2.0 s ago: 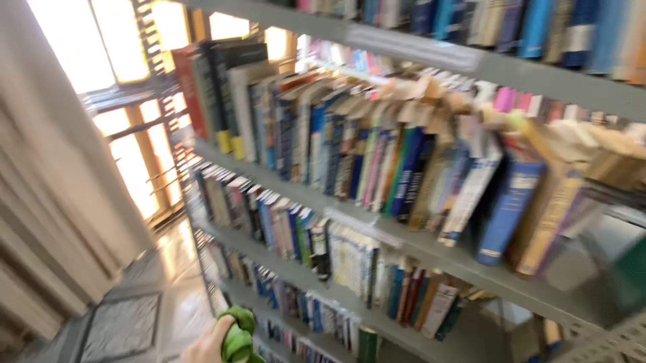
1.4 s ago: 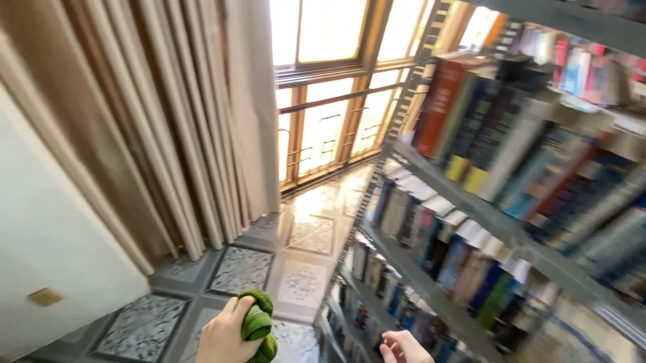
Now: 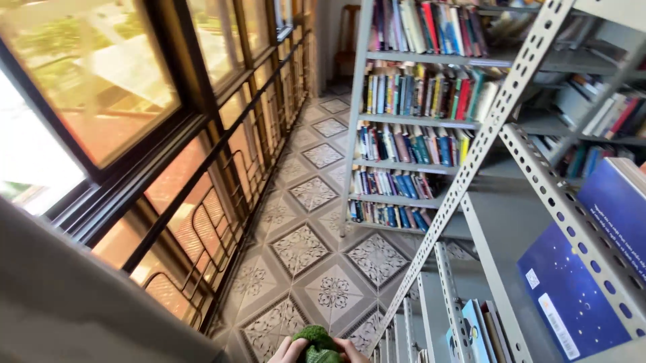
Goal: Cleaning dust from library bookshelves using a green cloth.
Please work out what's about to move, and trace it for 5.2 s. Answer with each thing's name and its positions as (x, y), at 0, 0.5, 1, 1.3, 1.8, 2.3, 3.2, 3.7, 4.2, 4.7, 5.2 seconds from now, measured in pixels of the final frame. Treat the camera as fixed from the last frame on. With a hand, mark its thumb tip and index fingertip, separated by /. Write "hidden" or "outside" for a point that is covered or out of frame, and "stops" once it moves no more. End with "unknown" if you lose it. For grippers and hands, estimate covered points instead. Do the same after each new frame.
green cloth: (317, 346) (283, 350) (289, 308) (297, 271) (268, 296) (279, 278) (357, 319) (326, 322) (307, 323) (348, 289) outside
right hand: (333, 356)/(330, 340) outside/(297, 358) (291, 326)/(305, 314) (300, 284)/(308, 268) (273, 305)/(273, 295) (282, 327)/(303, 322) outside/(337, 337) (309, 338)/(315, 355) outside (314, 283)/(319, 285) (192, 293)/(178, 303)

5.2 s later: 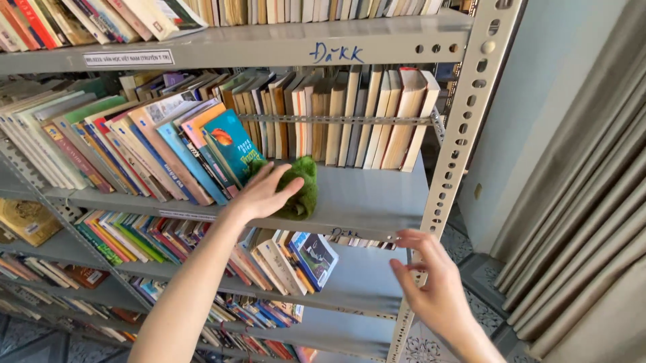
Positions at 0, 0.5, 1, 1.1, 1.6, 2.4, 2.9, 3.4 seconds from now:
green cloth: (298, 188) (334, 222) (390, 220) (374, 229) (400, 207) (409, 208) (292, 226) (352, 247)
left hand: (303, 181)/(293, 166) (349, 226)/(351, 212) (415, 223)/(401, 206) (391, 225)/(382, 220) (425, 201)/(411, 196) (441, 207)/(424, 197) (304, 211)/(302, 197) (363, 271)/(369, 239)
right hand: (393, 264)/(395, 245) (423, 226)/(446, 211) (422, 230)/(443, 215) (424, 231)/(445, 218) (436, 241)/(447, 221) (441, 238)/(451, 223) (448, 232)/(469, 220) (443, 231)/(458, 213)

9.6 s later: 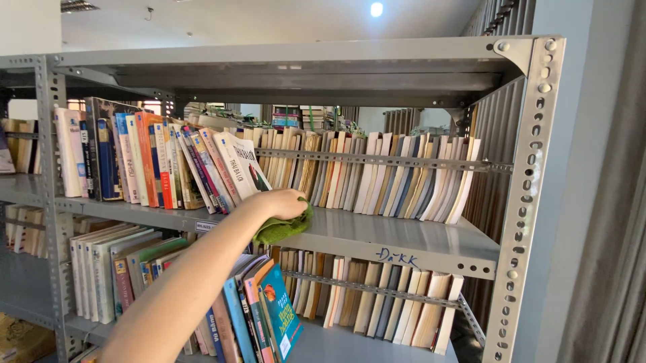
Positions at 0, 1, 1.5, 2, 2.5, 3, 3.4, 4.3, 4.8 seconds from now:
green cloth: (283, 224) (307, 239) (527, 266) (338, 226) (334, 225) (177, 203) (248, 221) (157, 212) (348, 201)
left hand: (306, 205)/(304, 207) (337, 213)/(342, 216) (536, 280)/(548, 241) (342, 246)/(352, 210) (333, 236)/(337, 206) (181, 209)/(183, 187) (253, 229)/(253, 204) (171, 208)/(166, 187) (359, 236)/(359, 207)

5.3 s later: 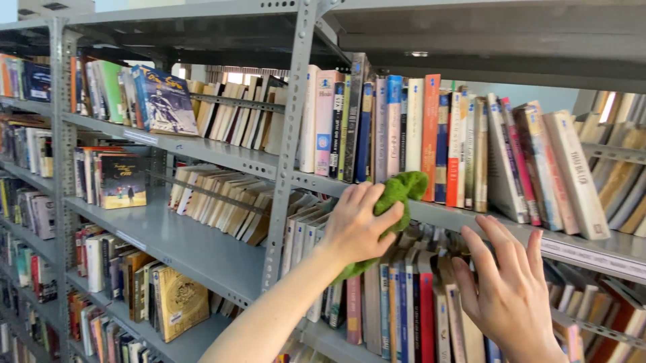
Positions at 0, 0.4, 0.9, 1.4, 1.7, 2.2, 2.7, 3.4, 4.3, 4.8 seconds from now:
green cloth: (392, 210) (282, 168) (276, 172) (200, 159) (255, 158) (253, 168) (200, 165) (292, 202) (357, 205) (383, 212)
left hand: (394, 223)/(400, 205) (279, 179)/(282, 156) (286, 175)/(286, 158) (215, 146)/(214, 132) (250, 170)/(254, 138) (170, 176)/(172, 153) (132, 184)/(131, 166) (135, 178)/(133, 165) (145, 170)/(144, 152) (153, 173)/(151, 154)
right hand: (458, 264)/(468, 229) (317, 226)/(310, 193) (258, 209)/(265, 154) (228, 201)/(230, 159) (240, 198)/(234, 139) (250, 175)/(244, 146) (199, 160)/(195, 132) (288, 189)/(317, 161) (331, 189)/(365, 189) (362, 194)/(388, 198)

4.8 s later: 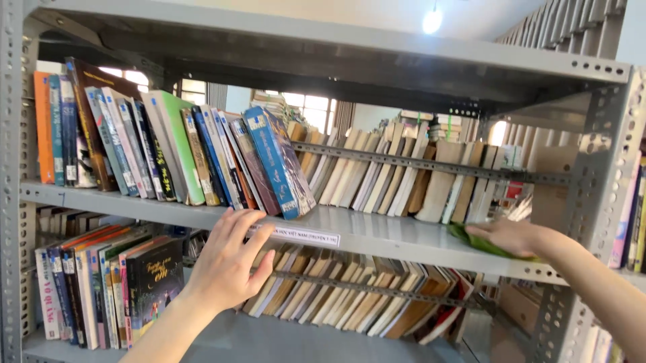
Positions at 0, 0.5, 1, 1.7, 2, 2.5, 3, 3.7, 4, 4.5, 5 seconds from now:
green cloth: (485, 241) (450, 234) (448, 233) (457, 225) (406, 225) (370, 221) (365, 219) (344, 215) (321, 224) (282, 235) (324, 238)
left hand: (270, 251)/(271, 227) (267, 245)/(265, 219) (268, 244)/(269, 218) (270, 241)/(271, 214) (273, 242)/(276, 219) (276, 243)/(280, 220) (275, 239)/(281, 221) (360, 218)/(359, 202) (338, 222)/(338, 206) (315, 217)/(315, 205) (361, 225)/(357, 211)
right hand: (468, 228)/(468, 224) (446, 225)/(440, 222) (447, 226)/(443, 223) (443, 214)/(444, 210) (411, 220)/(403, 218) (378, 215)/(372, 216) (371, 215)/(364, 212) (532, 247)/(533, 225) (534, 346)/(572, 341) (500, 334)/(535, 333) (488, 335)/(517, 333)

